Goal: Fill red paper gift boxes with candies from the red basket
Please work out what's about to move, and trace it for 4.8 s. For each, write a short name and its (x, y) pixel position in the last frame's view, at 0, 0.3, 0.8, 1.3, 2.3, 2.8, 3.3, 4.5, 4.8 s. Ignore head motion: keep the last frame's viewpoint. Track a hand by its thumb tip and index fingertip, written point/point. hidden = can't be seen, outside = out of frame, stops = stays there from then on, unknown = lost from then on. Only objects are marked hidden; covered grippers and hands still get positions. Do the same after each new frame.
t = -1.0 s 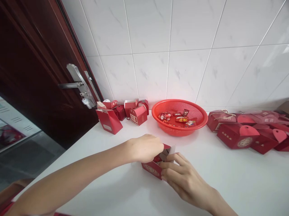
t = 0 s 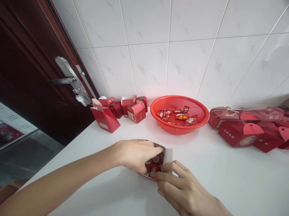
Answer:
red gift box with cord handles: (156, 165) (156, 170) (167, 169) (172, 176) (166, 168) (167, 170) (167, 169) (168, 155) (166, 156)
red wrapped candy: hidden hidden (184, 191) (184, 160) hidden hidden hidden hidden hidden
left hand: (145, 173)/(156, 163) (142, 186)/(157, 167) (179, 187)/(177, 178) (169, 184)/(178, 150) (162, 172)/(163, 164) (160, 170)/(158, 174) unknown
right hand: (162, 186)/(160, 196) (169, 196)/(161, 201) (179, 169)/(177, 188) (174, 152)/(177, 161) (173, 163)/(169, 156) (172, 168)/(168, 155) (172, 168)/(167, 156) (173, 152)/(176, 138) (171, 154)/(179, 137)

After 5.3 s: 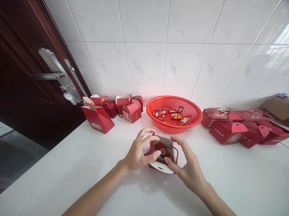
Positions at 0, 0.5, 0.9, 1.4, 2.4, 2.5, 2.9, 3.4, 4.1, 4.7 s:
red gift box with cord handles: (163, 156) (159, 158) (160, 158) (160, 158) (160, 157) (161, 158) (162, 162) stops
left hand: (158, 150)/(159, 143) (162, 161)/(162, 137) (160, 155)/(162, 137) (159, 155)/(162, 139) (162, 166)/(165, 143) (163, 168)/(164, 144) (161, 177)/(163, 148) (159, 176)/(164, 147) (161, 175)/(164, 148) (161, 175)/(164, 148)
right hand: (168, 155)/(171, 139) (162, 167)/(164, 141) (165, 157)/(162, 141) (165, 155)/(161, 143) (161, 167)/(160, 144) (162, 167)/(160, 144) (165, 172)/(162, 146) (166, 176)/(162, 145) stops

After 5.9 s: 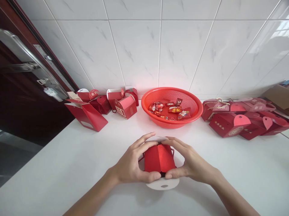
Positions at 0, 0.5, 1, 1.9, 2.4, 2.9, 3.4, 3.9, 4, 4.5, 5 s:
left hand: (161, 178)/(163, 143) (161, 178)/(163, 142) (158, 175)/(161, 143) (156, 175)/(161, 146) (157, 176)/(161, 145) (158, 177)/(161, 144) (155, 177)/(161, 145) (155, 176)/(161, 145) (155, 176)/(161, 145) (157, 178)/(162, 143) (159, 178)/(161, 143)

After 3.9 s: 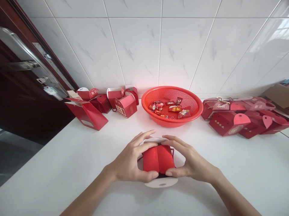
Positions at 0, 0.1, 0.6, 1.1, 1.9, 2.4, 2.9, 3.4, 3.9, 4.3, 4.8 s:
red gift box with cord handles: (158, 161) (158, 161) (159, 160) (158, 160) (159, 160) (159, 161) (160, 155) (161, 155) (162, 157) stops
left hand: (155, 174)/(161, 143) (155, 174)/(161, 144) (157, 176)/(162, 142) (159, 176)/(161, 141) (152, 164)/(159, 144) (154, 164)/(158, 141) (157, 154)/(158, 145) (157, 153)/(160, 144) (157, 154)/(161, 144) (147, 140)/(151, 138) (147, 149)/(149, 139)
right hand: (164, 176)/(159, 145) (164, 176)/(159, 145) (164, 177)/(159, 144) (165, 175)/(159, 143) (168, 171)/(162, 144) (172, 179)/(167, 148) (168, 151)/(165, 137) (174, 150)/(170, 138) (169, 152)/(168, 146) (169, 152)/(169, 147) (169, 153)/(169, 149)

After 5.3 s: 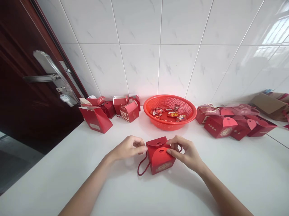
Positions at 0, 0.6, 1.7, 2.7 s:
red gift box with cord handles: (161, 156) (161, 156) (163, 153) (167, 154)
left hand: (147, 150)/(144, 154) (143, 145)/(149, 148) (158, 150)/(155, 141) (166, 155)/(166, 148)
right hand: (167, 148)/(167, 146) (167, 148)/(166, 143) (168, 138)/(169, 132) (157, 140)/(150, 135)

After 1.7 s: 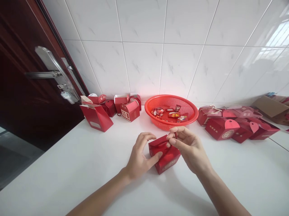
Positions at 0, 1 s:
left hand: (159, 150)/(157, 141) (167, 156)/(167, 148)
right hand: (171, 139)/(171, 132) (158, 141)/(151, 136)

